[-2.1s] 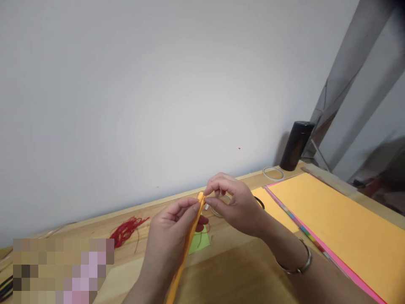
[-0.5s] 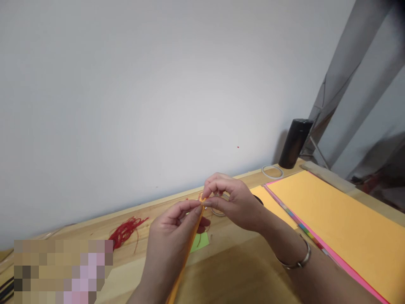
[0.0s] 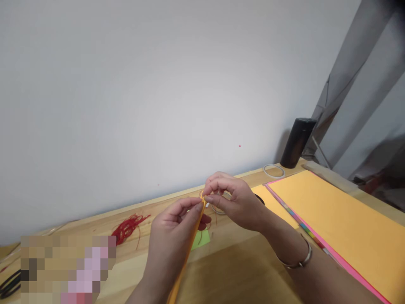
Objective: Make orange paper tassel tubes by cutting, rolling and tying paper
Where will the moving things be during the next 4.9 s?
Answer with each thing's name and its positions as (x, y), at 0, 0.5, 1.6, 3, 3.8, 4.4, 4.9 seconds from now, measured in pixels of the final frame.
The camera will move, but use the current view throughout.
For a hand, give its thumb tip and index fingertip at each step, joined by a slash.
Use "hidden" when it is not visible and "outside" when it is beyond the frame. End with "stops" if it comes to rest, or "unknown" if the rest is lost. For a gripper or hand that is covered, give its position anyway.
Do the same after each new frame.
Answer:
folded orange paper strip: (188, 250) (187, 251) (188, 251) (193, 249) (194, 251) (203, 211) (206, 208)

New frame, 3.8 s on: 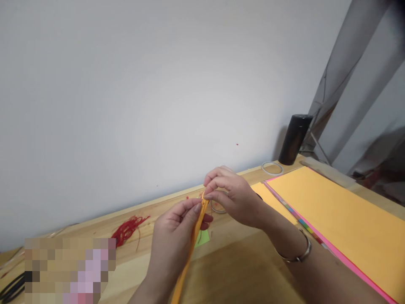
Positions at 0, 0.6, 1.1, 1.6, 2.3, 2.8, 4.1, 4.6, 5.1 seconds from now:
folded orange paper strip: (191, 250) (201, 210) (203, 207) (199, 230) (204, 209) (194, 249) (186, 251) (183, 253) (178, 253)
thin red string: (211, 211) (211, 215) (211, 215) (212, 213) (215, 213) (218, 203) (208, 192) (211, 181) (220, 174)
left hand: (204, 202)/(206, 202) (209, 205)/(205, 202) (207, 204)/(206, 204) (207, 204)/(208, 203) (209, 206)/(207, 204) (209, 206)/(208, 207) (196, 199)/(205, 207) stops
right hand: (209, 192)/(208, 201) (210, 192)/(209, 201) (210, 193)/(208, 202) (205, 197)/(205, 203) (206, 198)/(205, 200) (213, 181)/(207, 191) (209, 193)/(212, 199) (219, 172)/(216, 176) (232, 159)/(229, 156)

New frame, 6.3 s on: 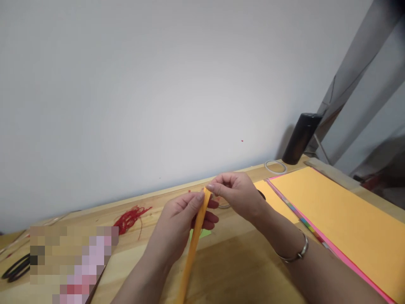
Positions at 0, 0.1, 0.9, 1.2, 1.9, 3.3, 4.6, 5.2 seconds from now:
folded orange paper strip: (193, 245) (193, 245) (194, 245) (194, 249) (176, 242) (128, 245) (158, 235) (165, 237)
thin whitish tape ring: (223, 203) (223, 203) (223, 203) (223, 203) (223, 203) (223, 203) (219, 240) (219, 256)
left hand: (204, 193)/(215, 201) (205, 194)/(215, 203) (209, 196)/(216, 210) (206, 193)/(217, 205) (180, 183)/(186, 180) (128, 180)/(141, 173) (163, 184)/(170, 176) (172, 182)/(178, 178)
right hand: (208, 184)/(211, 193) (208, 185)/(212, 194) (204, 187)/(212, 197) (206, 184)/(212, 194) (212, 208)/(212, 212) unknown

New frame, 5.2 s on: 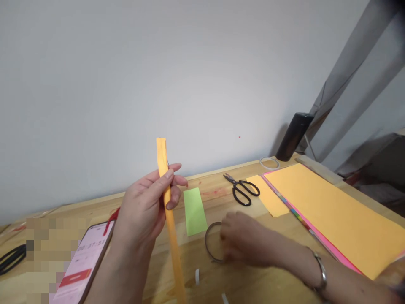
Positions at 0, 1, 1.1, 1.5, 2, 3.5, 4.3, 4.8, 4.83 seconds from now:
folded orange paper strip: (170, 221) (194, 207) (196, 206) (194, 207) (196, 178) (183, 209) (187, 174) (180, 206) (180, 206)
thin red string: hidden (192, 164) (198, 149) (196, 156) (200, 158) (202, 172) (192, 171) (204, 175) (205, 175)
thin whitish tape ring: (218, 241) (260, 170) stops
left hand: (177, 171)/(182, 167) (201, 177)/(212, 183) (203, 179)/(214, 184) (200, 175)/(211, 191) (204, 177)/(212, 195) (195, 176)/(203, 188) (189, 179)/(192, 188) (195, 180)/(202, 195) (195, 180)/(202, 194)
right hand: (227, 242)/(231, 239) (200, 153)/(196, 174) (198, 157)/(199, 175) (191, 166)/(198, 177) (193, 167)/(201, 177) (213, 158)/(199, 152) (220, 172)/(215, 176) (212, 160)/(199, 163) (212, 160)/(200, 164)

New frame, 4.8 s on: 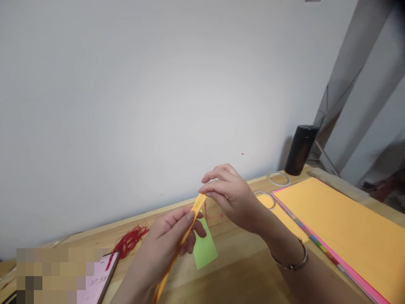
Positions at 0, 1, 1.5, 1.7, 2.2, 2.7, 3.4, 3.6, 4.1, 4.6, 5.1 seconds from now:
folded orange paper strip: (180, 245) (181, 202) (181, 243) (184, 245) (187, 245) (187, 247) (188, 255) (184, 250) stops
thin red string: (206, 205) (194, 195) (190, 192) (192, 193) (204, 191) (193, 231) (188, 253) (188, 232) (196, 193) stops
left hand: (196, 211)/(204, 226) (187, 203)/(193, 205) (187, 200)/(193, 203) (190, 202)/(198, 206) (196, 208)/(206, 213) (198, 209)/(209, 218) (197, 207)/(211, 211) (191, 205)/(204, 210) (191, 205)/(203, 216) (191, 206)/(203, 222) (192, 205)/(204, 229)
right hand: (212, 189)/(200, 194) (209, 207)/(205, 214) (196, 280)/(204, 289) (208, 197)/(213, 205) (206, 185)/(206, 192) (195, 193)/(202, 207) (196, 191)/(200, 205) (193, 197)/(194, 206) (192, 204)/(194, 209) stops

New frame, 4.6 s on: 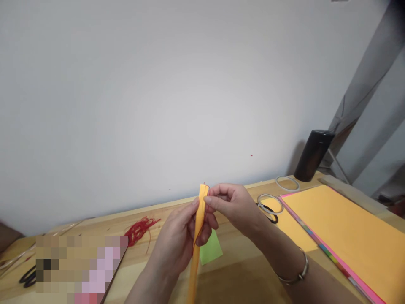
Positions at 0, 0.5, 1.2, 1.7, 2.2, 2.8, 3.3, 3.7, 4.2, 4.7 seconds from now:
folded orange paper strip: (197, 243) (196, 242) (205, 240) (207, 241) (206, 242) stops
left hand: (202, 200)/(214, 216) (203, 199)/(215, 223) (202, 197)/(210, 204) (201, 197)/(212, 195) (204, 199)/(213, 194) (203, 199)/(212, 200) (204, 200)/(212, 203) (203, 199)/(211, 207) (204, 198)/(206, 213) (204, 199)/(210, 211)
right hand: (203, 199)/(208, 203) (203, 197)/(208, 202) (207, 201)/(206, 204) (209, 201)/(206, 207) (209, 201)/(206, 207) (209, 202)/(208, 211) (208, 202)/(207, 212) (209, 202)/(209, 213) (210, 201)/(210, 216) (215, 198)/(206, 201)

